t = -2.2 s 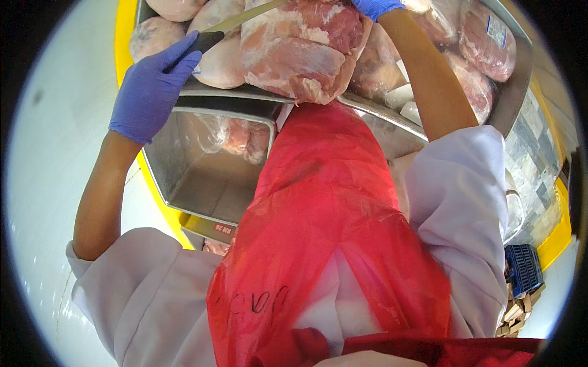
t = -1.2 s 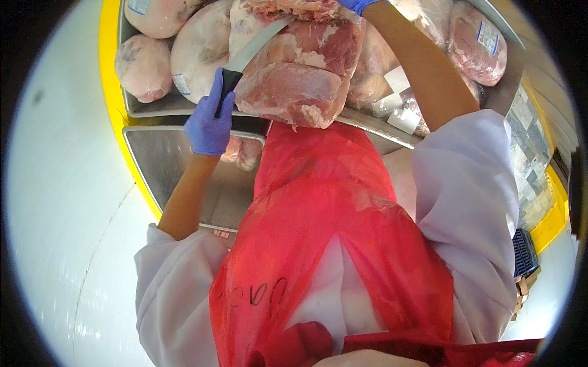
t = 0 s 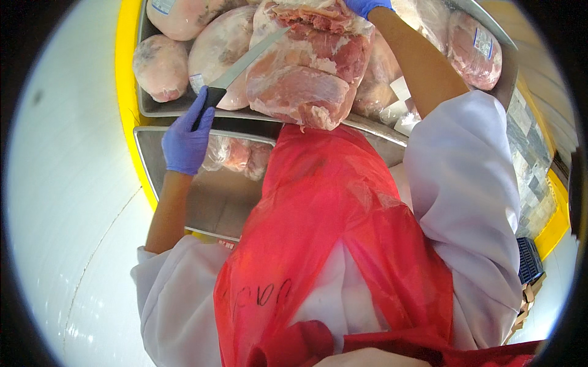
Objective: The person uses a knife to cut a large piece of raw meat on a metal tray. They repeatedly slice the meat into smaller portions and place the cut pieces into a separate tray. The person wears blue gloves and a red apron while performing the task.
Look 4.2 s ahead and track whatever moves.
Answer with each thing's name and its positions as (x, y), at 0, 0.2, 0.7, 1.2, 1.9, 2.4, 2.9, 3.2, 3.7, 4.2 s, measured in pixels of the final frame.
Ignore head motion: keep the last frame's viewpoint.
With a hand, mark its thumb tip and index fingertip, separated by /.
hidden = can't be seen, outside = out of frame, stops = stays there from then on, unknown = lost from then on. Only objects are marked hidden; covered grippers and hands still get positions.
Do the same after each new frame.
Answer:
long knife with black handle: (231, 73) (235, 64) (250, 58) (278, 85) (268, 86) (263, 91) (264, 87) (261, 84) (246, 64) (240, 46)
large unwrapped piece of raw meat: (309, 61) (307, 63) (305, 66) (302, 66) (276, 68) (276, 73) (263, 79) (271, 76) (304, 73) (303, 70)
left hand: (211, 109)/(203, 87) (213, 92)/(206, 75) (236, 91)/(229, 64) (270, 131)/(268, 116) (261, 126)/(257, 112) (256, 130)/(252, 115) (253, 126)/(247, 107) (243, 122)/(236, 101) (221, 92)/(217, 71) (207, 69)/(216, 41)
right hand: outside outside outside outside (301, 18)/(303, 13) (304, 9)/(311, 9) outside outside (361, 29)/(364, 24) (363, 37)/(370, 27)

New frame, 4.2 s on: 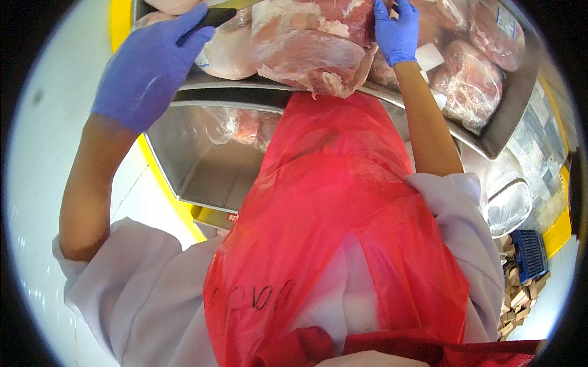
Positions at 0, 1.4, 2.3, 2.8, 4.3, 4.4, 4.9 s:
long knife with black handle: (234, 7) (290, 27) outside (304, 38) (304, 72) (306, 68) (297, 72)
large unwrapped piece of raw meat: (312, 33) (327, 26) (340, 29) (340, 29) (314, 37) (317, 37) (320, 37)
left hand: (197, 36)/(207, 5) (251, 67)/(245, 37) outside (297, 76)/(277, 45) (301, 123)/(289, 104) (299, 124)/(287, 104) (284, 124)/(269, 101)
right hand: (379, 2)/outside outside (454, 59)/(454, 57) (435, 33)/(435, 31) outside outside outside

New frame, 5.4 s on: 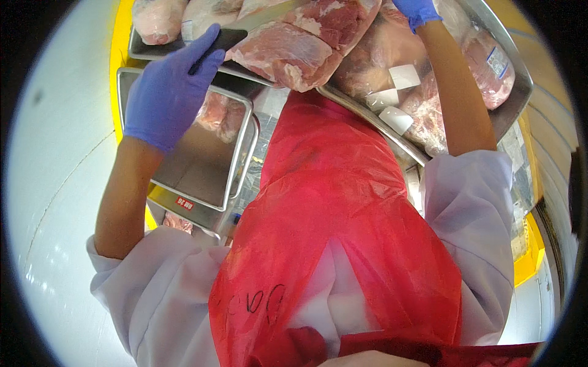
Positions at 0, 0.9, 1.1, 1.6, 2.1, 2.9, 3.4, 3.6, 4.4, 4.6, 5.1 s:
long knife with black handle: (250, 26) (259, 27) (238, 40) (249, 30) (273, 3) (295, 32) (299, 25) (357, 42) (233, 27) (230, 29) (246, 7)
large unwrapped piece of raw meat: (303, 29) (303, 24) (301, 25) (299, 27) (301, 25) (311, 20) stops
left hand: (215, 57)/(214, 31) (230, 66)/(227, 35) (209, 82)/(206, 51) (219, 71)/(216, 37) (247, 22)/(248, 3) (276, 72)/(263, 36) (247, 62)/(247, 23) (309, 64)/(306, 28) (189, 62)/(184, 38) (197, 57)/(188, 41) (209, 31)/(205, 11)
right hand: outside (351, 2)/(347, 2) (346, 4)/(343, 4) outside outside (416, 8)/(415, 6) (431, 103)/(431, 93) (432, 166)/(434, 161) (476, 229)/(482, 240) (506, 188)/(517, 199) (497, 131)/(515, 139)

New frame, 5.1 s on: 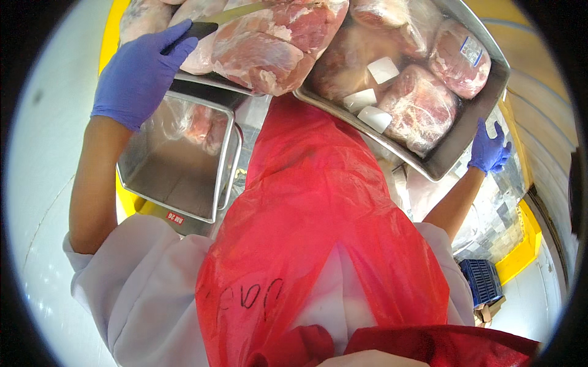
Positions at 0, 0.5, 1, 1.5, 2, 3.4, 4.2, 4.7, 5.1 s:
long knife with black handle: (221, 19) (238, 1) (247, 33) (257, 40) (228, 30) (234, 40) (247, 53) (235, 56) (215, 37)
large unwrapped piece of raw meat: (277, 35) (277, 35) (279, 26) (281, 36) (279, 34) (287, 27) (275, 41) (274, 41) (280, 38)
left hand: (188, 43)/(185, 26) (201, 18)/outside (229, 72)/(223, 34) (247, 72)/(234, 44) (199, 62)/(203, 33) (214, 74)/(210, 44) (224, 89)/(222, 69) (215, 90)/(209, 67) (193, 72)/(189, 44)
right hand: (478, 117)/(497, 123) (415, 63)/(434, 55) outside outside outside outside (314, 7)/(319, 9) (309, 3)/(319, 10) outside/(342, 1)

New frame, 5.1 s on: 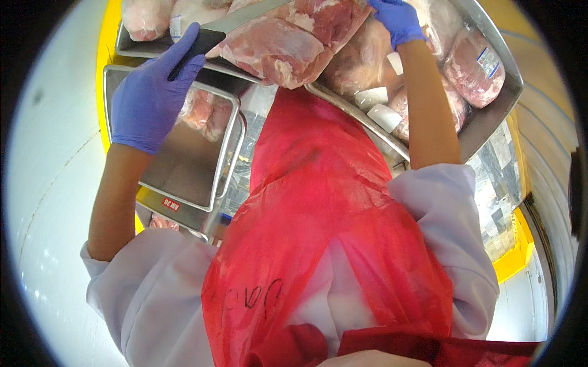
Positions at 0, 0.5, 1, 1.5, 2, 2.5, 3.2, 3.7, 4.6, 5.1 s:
long knife with black handle: (228, 22) (223, 0) outside (249, 18) (246, 18) (258, 17) outside outside outside outside
large unwrapped piece of raw meat: (294, 28) (288, 27) (292, 21) (290, 22) (283, 26) (290, 21) (290, 20) (291, 23) (287, 18) (290, 12)
left hand: (200, 60)/(197, 28) (185, 24)/outside (215, 10)/outside (231, 56)/(223, 21) (232, 52)/(223, 23) (240, 52)/(231, 26) (184, 11)/outside outside outside outside
right hand: outside (339, 9)/outside (339, 22)/(367, 10) (345, 10)/(374, 5) (347, 11)/(366, 0) (351, 9)/(374, 4) (354, 13)/(379, 6) (358, 34)/(368, 25) (347, 29)/(365, 27) (346, 27)/(363, 26)

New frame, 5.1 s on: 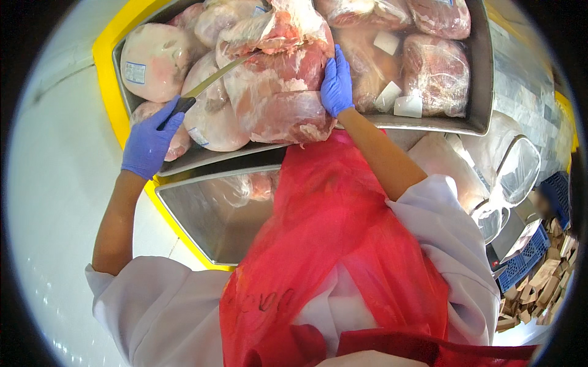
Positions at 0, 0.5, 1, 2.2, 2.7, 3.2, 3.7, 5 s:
long knife with black handle: (204, 85) (210, 79) (207, 77) (215, 98) (206, 105) (222, 107) (226, 89) (253, 92)
large unwrapped piece of raw meat: (277, 75) (278, 77) (278, 76) (280, 79) (281, 84) (280, 84) (284, 83) (288, 82)
left hand: (180, 118)/(178, 99) (187, 110)/(185, 88) (179, 104)/(182, 80) (192, 133)/(202, 146) (188, 146)/(184, 126) (197, 141)/(190, 125) (199, 120)/(188, 110) (242, 134)/(222, 116)
right hand: (327, 60)/(338, 46) (327, 60)/(338, 46) (328, 62)/(338, 50) (286, 57)/(301, 38) (289, 33)/(303, 23) (278, 26)/(295, 15) (274, 27)/(286, 17) (268, 32)/(272, 17)

